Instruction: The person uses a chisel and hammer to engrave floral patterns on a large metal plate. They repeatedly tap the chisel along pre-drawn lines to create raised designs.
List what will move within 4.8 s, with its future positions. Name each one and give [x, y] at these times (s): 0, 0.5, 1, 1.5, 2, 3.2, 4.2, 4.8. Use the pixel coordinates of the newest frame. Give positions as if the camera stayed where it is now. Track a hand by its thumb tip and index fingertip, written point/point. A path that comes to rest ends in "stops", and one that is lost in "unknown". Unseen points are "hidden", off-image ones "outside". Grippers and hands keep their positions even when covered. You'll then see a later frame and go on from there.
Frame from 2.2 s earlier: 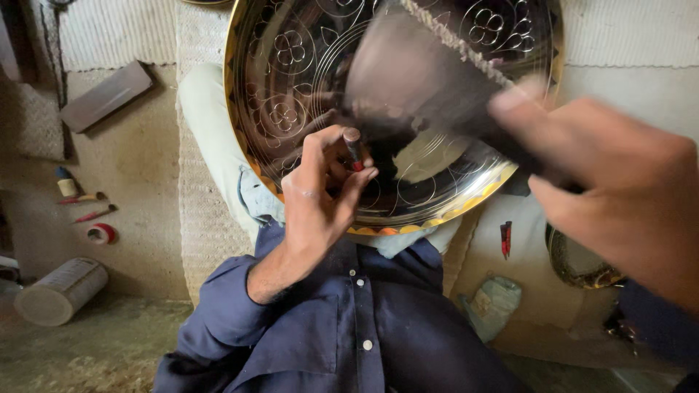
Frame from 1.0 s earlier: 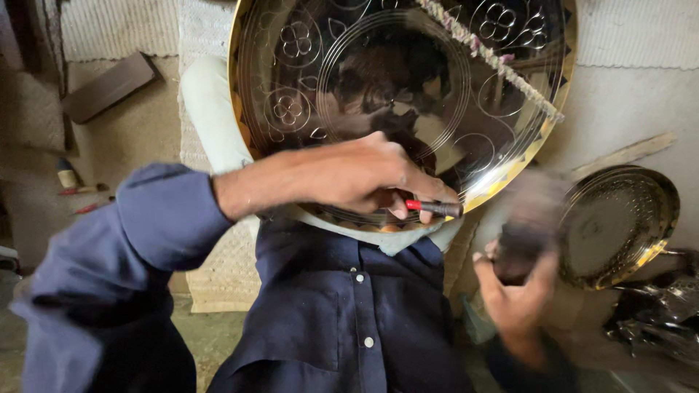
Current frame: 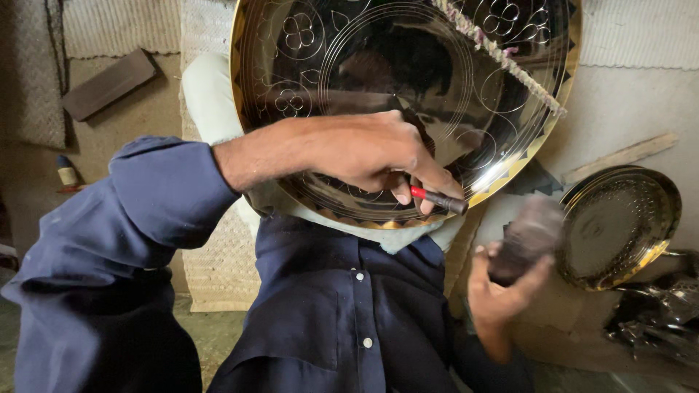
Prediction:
small metal chisel with red band: [435, 198] [431, 202] [414, 156] [356, 143] [341, 142] [424, 165] [368, 145] [392, 148]
dark wooden mallet stick: [526, 240] [538, 250] [490, 172] [492, 92] [452, 108] [550, 170] [487, 139] [484, 129]
left hand: [403, 195]/[473, 199] [396, 195]/[464, 199] [370, 167]/[419, 128] [355, 158]/[353, 121] [358, 155]/[329, 124] [385, 170]/[440, 143] [378, 163]/[366, 122] [387, 165]/[395, 123]
right hand: [485, 249]/[554, 252] [482, 250]/[563, 248] [510, 225]/[542, 173] [545, 171]/[518, 88] [553, 164]/[493, 98] [513, 220]/[548, 168] [557, 195]/[551, 145] [551, 194]/[534, 111]

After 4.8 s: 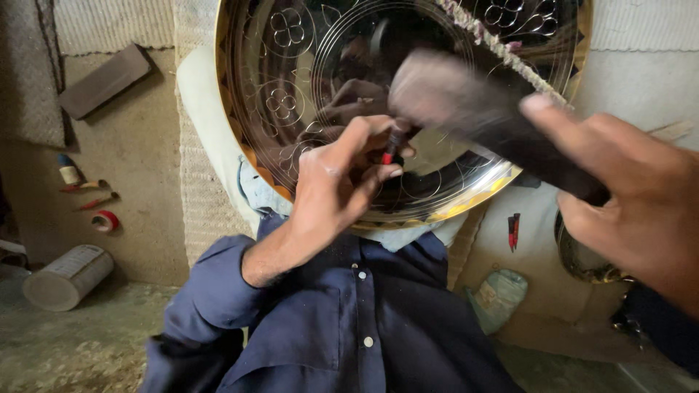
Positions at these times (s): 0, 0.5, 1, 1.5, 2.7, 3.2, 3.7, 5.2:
small metal chisel with red band: [394, 145] [398, 148] [433, 169] [436, 209] [426, 164] [424, 180] [419, 213] [370, 139]
dark wooden mallet stick: [491, 122] [661, 126] [567, 158] [498, 229] [510, 230] [523, 229] [470, 235] [518, 117]
left hand: [389, 162]/[397, 119] [388, 162]/[402, 123] [389, 176]/[452, 151] [405, 209]/[474, 206] [376, 171]/[449, 144] [369, 172]/[444, 162] [395, 213]/[446, 225] [362, 156]/[379, 111]
right hand: [562, 189]/[545, 103] [564, 203]/[571, 189] [532, 229]/[561, 170] [488, 251]/[548, 242] [475, 242]/[542, 227] [486, 250]/[556, 240] [451, 249]/[492, 240] [528, 192]/[542, 116]

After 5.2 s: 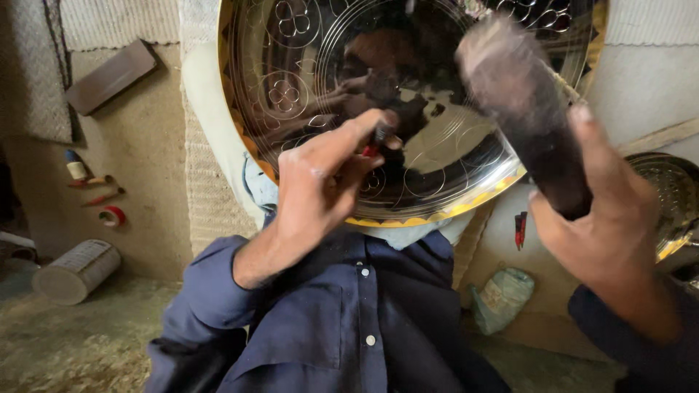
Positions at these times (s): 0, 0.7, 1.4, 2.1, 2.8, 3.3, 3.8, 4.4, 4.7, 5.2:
small metal chisel with red band: [377, 139] [345, 136] [373, 143] [376, 146] [430, 181] [417, 214] [408, 156] [367, 147] [349, 152] [362, 143]
dark wooden mallet stick: [530, 118] [498, 136] [599, 188] [495, 131] [542, 203] [463, 235] [592, 193] [466, 146] [448, 129] [482, 112]
left hand: [368, 156]/[387, 110] [369, 146]/[345, 119] [376, 165]/[373, 115] [380, 169]/[378, 119] [391, 191]/[453, 163] [376, 218]/[444, 212] [376, 177]/[422, 127] [365, 164]/[371, 115] [354, 161]/[336, 124] [366, 168]/[358, 125]
right hand: [538, 195]/[555, 117] [533, 189]/[559, 121] [506, 229]/[572, 202] [542, 198]/[539, 131] [498, 256]/[534, 208] [456, 265]/[495, 244] [515, 239]/[588, 194] [535, 200]/[528, 123] [546, 190]/[489, 123] [535, 199]/[507, 114]

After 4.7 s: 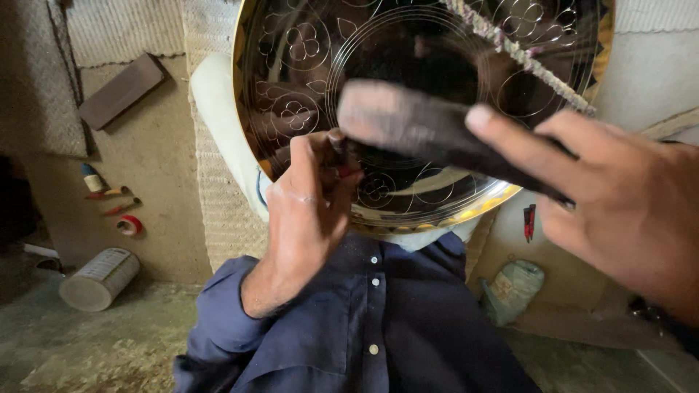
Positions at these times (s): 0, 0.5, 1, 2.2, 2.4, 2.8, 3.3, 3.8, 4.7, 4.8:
small metal chisel with red band: [347, 162] [360, 151] [408, 177] [411, 173] [408, 169] [388, 167] [374, 150] [357, 153] [400, 160] [386, 154]
dark wooden mallet stick: [448, 133] [483, 113] [490, 183] [540, 185] [494, 185] [481, 175] [641, 107] [471, 119] [493, 156] [517, 133]
left hand: [353, 170]/[333, 134] [365, 176]/[355, 134] [365, 199]/[414, 159] [377, 193]/[423, 149] [374, 193]/[418, 144] [372, 184]/[401, 139] [368, 179]/[376, 127] [360, 176]/[345, 140] [380, 184]/[408, 126] [375, 182]/[392, 125]
right hand: [551, 193]/[489, 127] [540, 202]/[509, 116] [526, 245]/[554, 169] [508, 249]/[549, 188] [514, 245]/[535, 175] [530, 238]/[520, 162] [555, 190]/[624, 112] [542, 195]/[508, 121] [524, 224]/[545, 155] [531, 214]/[538, 136]

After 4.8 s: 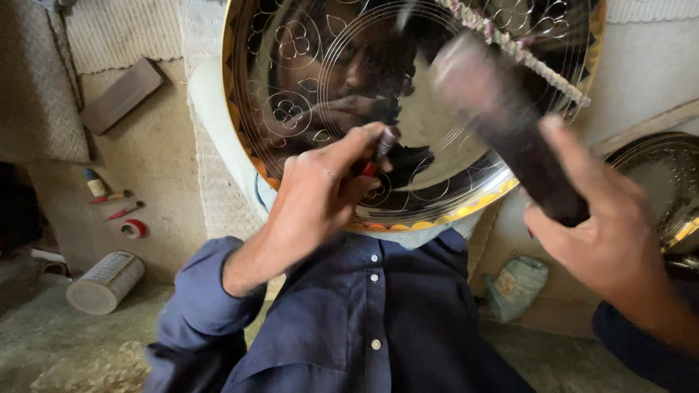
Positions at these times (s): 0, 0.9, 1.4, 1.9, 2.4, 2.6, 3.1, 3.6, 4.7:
small metal chisel with red band: [379, 154] [346, 155] [358, 163] [405, 166] [427, 202] [424, 212] [362, 158] [343, 162] [336, 159]
dark wooden mallet stick: [510, 131] [479, 96] [455, 142] [501, 167] [521, 212] [532, 225] [492, 162] [435, 112] [425, 87]
left hand: [370, 182]/[384, 125] [364, 175]/[340, 134] [369, 178]/[354, 137] [374, 191]/[416, 139] [392, 217]/[450, 188] [395, 220]/[453, 204] [368, 181]/[361, 127] [353, 178]/[336, 134] [356, 174]/[323, 144]
right hand: [527, 211]/[531, 133] [549, 164]/[539, 67] [525, 191]/[486, 105] [531, 229]/[533, 146] [483, 260]/[536, 212] [477, 260]/[535, 224] [518, 211]/[536, 153] [502, 164]/[462, 79] [521, 153]/[464, 80]

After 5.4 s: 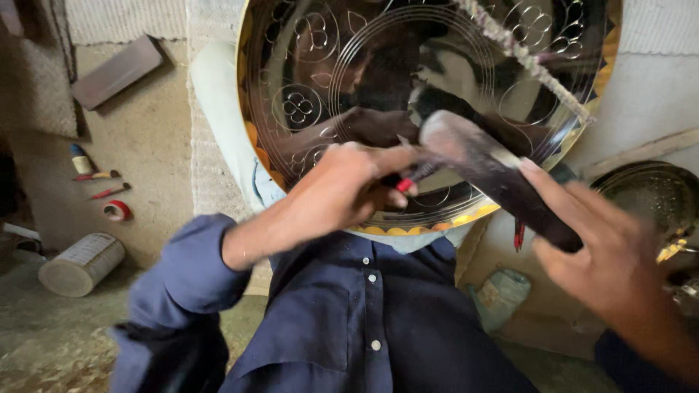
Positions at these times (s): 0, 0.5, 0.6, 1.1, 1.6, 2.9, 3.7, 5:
small metal chisel with red band: [415, 177] [430, 221] [432, 222] [440, 210] [435, 221] [435, 236] [434, 234] [415, 188]
dark wooden mallet stick: [499, 178] [521, 249] [524, 247] [536, 278] [590, 332] [543, 294] [509, 274] [502, 181]
left hand: [374, 199]/[429, 153] [391, 226]/[454, 213] [405, 234]/[457, 221] [410, 219]/[465, 207] [410, 234]/[468, 220] [410, 248]/[471, 243] [407, 236]/[462, 233] [397, 211]/[420, 164]
right hand: [536, 236]/[547, 156] [483, 268]/[547, 243] [477, 265]/[530, 246] [462, 253]/[503, 243] [501, 294]/[570, 304] [480, 281]/[553, 286] [482, 276]/[531, 273] [554, 241]/[543, 170]

